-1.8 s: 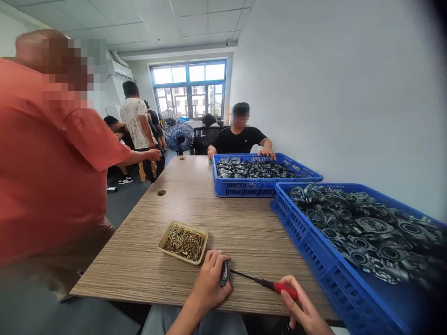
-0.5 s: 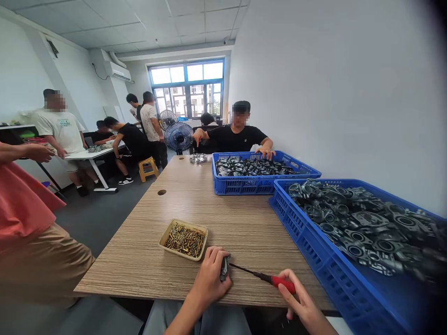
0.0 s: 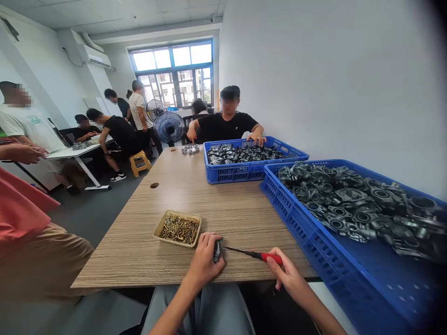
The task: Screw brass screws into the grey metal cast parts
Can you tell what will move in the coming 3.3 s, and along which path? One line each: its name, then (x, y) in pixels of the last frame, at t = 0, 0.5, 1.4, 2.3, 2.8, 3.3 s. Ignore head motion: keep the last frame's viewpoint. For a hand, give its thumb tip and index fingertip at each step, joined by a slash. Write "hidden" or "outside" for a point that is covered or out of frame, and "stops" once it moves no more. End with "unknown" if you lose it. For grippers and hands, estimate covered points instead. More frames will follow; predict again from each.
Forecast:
red-handled screwdriver: (255, 255) (254, 255) (260, 260) (237, 267) (224, 270) hidden
left hand: (217, 257)/(223, 239) (218, 255)/(222, 239) (220, 253)/(213, 228) (221, 251)/(215, 229) (219, 249)/(213, 232) (217, 248)/(214, 233)
right hand: (267, 256)/(269, 264) (268, 254)/(271, 264) (274, 261)/(275, 272) unknown

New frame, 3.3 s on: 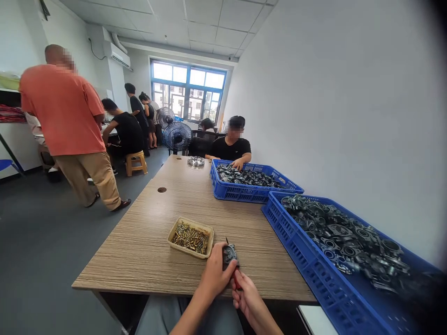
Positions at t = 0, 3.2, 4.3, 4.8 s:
left hand: (234, 261)/(230, 246) (233, 264)/(235, 265) stops

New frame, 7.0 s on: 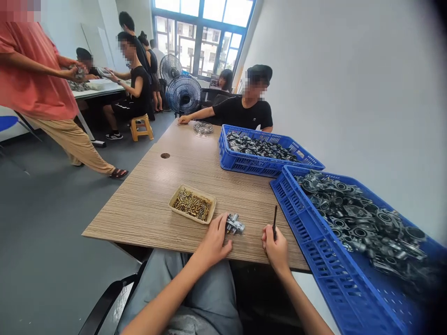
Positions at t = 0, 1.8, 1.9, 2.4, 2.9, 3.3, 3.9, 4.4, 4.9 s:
grey metal cast part: (235, 224) (245, 225) (245, 225) (241, 225) (241, 223) (239, 223) (238, 224) stops
left hand: (230, 241)/(231, 214) (238, 212)/(230, 207) (243, 213)/(234, 209) (237, 217)/(239, 217) (244, 222)/(239, 214) (242, 221)/(237, 214) (241, 224)/(237, 213) (241, 227)/(237, 212) (240, 229)/(237, 214)

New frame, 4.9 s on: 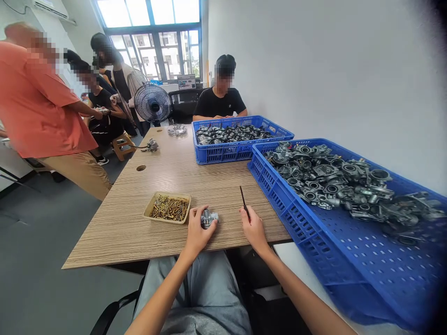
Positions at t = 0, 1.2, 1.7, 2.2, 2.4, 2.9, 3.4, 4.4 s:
red-handled screwdriver: (246, 208) (245, 214) (241, 220) (239, 219) (238, 221) (237, 228) (236, 223) (235, 223)
right hand: (242, 209)/(240, 215) (252, 218)/(248, 216) (253, 222)/(242, 218) (252, 222)/(240, 219) (257, 226)/(239, 223) (244, 232)/(246, 230) (244, 227)/(243, 221) (245, 226)/(249, 225)

